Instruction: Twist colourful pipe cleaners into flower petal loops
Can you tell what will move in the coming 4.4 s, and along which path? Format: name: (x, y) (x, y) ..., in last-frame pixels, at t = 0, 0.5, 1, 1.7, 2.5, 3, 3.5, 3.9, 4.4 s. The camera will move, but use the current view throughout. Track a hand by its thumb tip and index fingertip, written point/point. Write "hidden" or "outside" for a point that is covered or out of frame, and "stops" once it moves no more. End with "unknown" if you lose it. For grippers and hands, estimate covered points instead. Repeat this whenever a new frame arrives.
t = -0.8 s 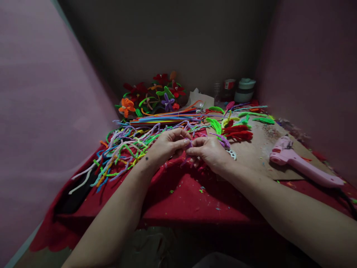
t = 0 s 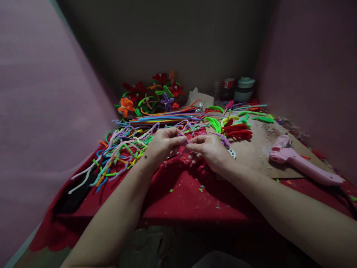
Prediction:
purple pipe cleaner petal loop: (186, 141) (186, 140) (185, 141) (185, 142) (188, 149) (185, 156) (185, 156) (185, 164) (185, 157)
left hand: (190, 139)/(184, 142) (192, 142)/(187, 147) (190, 146)/(188, 149) (189, 146)/(186, 148) (190, 143)/(184, 147) (190, 146)/(186, 150) (186, 140)/(187, 141) (182, 149)/(185, 146) (184, 138)/(184, 143)
right hand: (186, 147)/(189, 147) (190, 148)/(189, 149) (189, 147)/(189, 146) (186, 152)/(187, 151) (181, 153)/(185, 158) (178, 155)/(180, 161) (182, 153)/(181, 158) (181, 161)/(183, 167) (181, 154)/(182, 158)

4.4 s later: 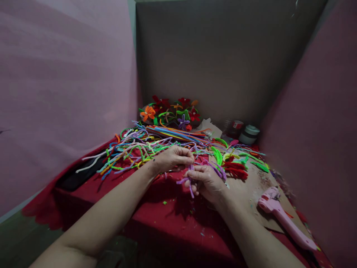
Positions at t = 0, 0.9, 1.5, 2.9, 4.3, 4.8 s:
purple pipe cleaner petal loop: (190, 177) (195, 163) (199, 162) (200, 160) (202, 162) (199, 164)
left hand: (194, 161)/(192, 164) (196, 154)/(192, 159) (201, 164)/(197, 164) (198, 161)/(195, 164) (198, 164)/(193, 169) (195, 166)/(195, 169)
right hand: (188, 173)/(186, 176) (198, 158)/(197, 159) (199, 159)/(199, 160) (198, 159)/(198, 162) (198, 162)/(198, 167) (199, 163)/(201, 166)

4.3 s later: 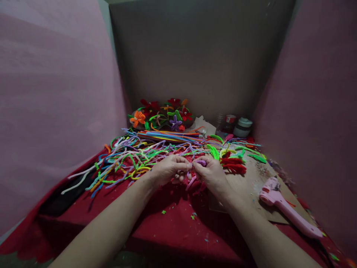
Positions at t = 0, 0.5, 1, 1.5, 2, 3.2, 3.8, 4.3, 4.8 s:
purple pipe cleaner petal loop: (198, 163) (195, 165) (198, 163) (199, 162) (200, 163) (199, 160) (197, 156) (211, 161) (216, 168)
left hand: (194, 165)/(189, 171) (191, 168)/(192, 171) (192, 167)/(189, 176) (190, 165)/(188, 171) (194, 164)/(190, 172) (196, 166)/(191, 174) (194, 158)/(191, 163) (204, 158)/(206, 159) (210, 170)/(212, 171)
right hand: (193, 163)/(194, 169) (194, 164)/(197, 167) (191, 165)/(194, 168) (195, 162)/(193, 164) (194, 161)/(192, 164) (195, 159)/(196, 164) (176, 189)/(182, 197) (173, 194)/(179, 200) (174, 199)/(179, 208)

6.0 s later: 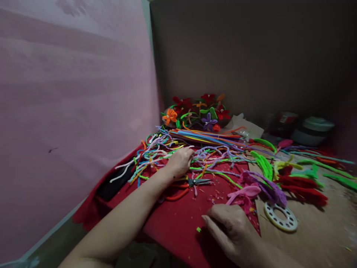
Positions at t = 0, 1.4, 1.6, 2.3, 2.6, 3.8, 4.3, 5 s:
long purple pipe cleaner: hidden (157, 133) (160, 130) (258, 166) (258, 171) (242, 182) (232, 186) (232, 185)
scissors with red and yellow handles: (185, 185) (185, 185) (185, 185) (185, 185) (185, 185) hidden (189, 181) (197, 189)
right hand: (208, 216)/(218, 234) (208, 213)/(218, 230) (211, 211)/(222, 229) (262, 161)/(246, 166) (259, 165)/(253, 166) (241, 177)/(242, 181) (235, 185)/(234, 189) (232, 184)/(232, 193)

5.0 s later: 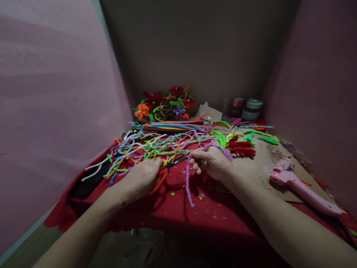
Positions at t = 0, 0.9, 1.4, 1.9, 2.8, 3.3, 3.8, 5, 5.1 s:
long purple pipe cleaner: (191, 155) (192, 171) (192, 170) (192, 152) (191, 155) (190, 155) (197, 148) stops
scissors with red and yellow handles: (167, 165) (168, 176) (169, 177) (169, 155) (170, 150) (169, 151) (166, 168) stops
left hand: (161, 171)/(160, 174) (160, 178)/(161, 181) (163, 181)/(161, 181) (182, 172)/(175, 169) (184, 167)/(177, 158) (180, 162)/(171, 157) (158, 178)/(159, 176) stops
right hand: (191, 154)/(191, 160) (188, 169)/(191, 175) (188, 169)/(194, 176) (193, 149)/(193, 153) (187, 157)/(187, 161) (188, 157)/(190, 164) (191, 150)/(191, 156) stops

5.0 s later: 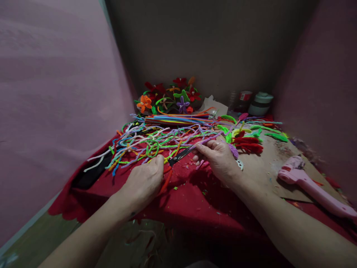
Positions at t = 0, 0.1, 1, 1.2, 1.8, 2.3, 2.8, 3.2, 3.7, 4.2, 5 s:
long purple pipe cleaner: (202, 142) (202, 142) (202, 143) (202, 143) (204, 142) (202, 143) (201, 139) (207, 148) (197, 150) (192, 146) (193, 139)
scissors with red and yellow handles: (170, 163) (170, 163) (171, 164) (172, 163) (174, 163) (160, 153) (155, 157) (155, 157) hidden hidden hidden
left hand: (160, 171)/(161, 170) (160, 172)/(161, 171) (158, 172)/(162, 171) (159, 170)/(164, 167) (162, 169)/(166, 168) (156, 156)/(154, 154) (190, 157)/(190, 163) (187, 168)/(179, 178) (171, 157)/(168, 166) (154, 127)/(159, 134) (151, 128)/(151, 133)
right hand: (195, 144)/(195, 150) (195, 145)/(195, 150) (194, 146)/(194, 153) (195, 146)/(195, 152) (196, 145)/(196, 152) (196, 144)/(197, 149) (200, 140)/(196, 145) (222, 126)/(225, 128) (226, 124)/(225, 125) (216, 129)/(217, 130) (215, 129)/(213, 127)

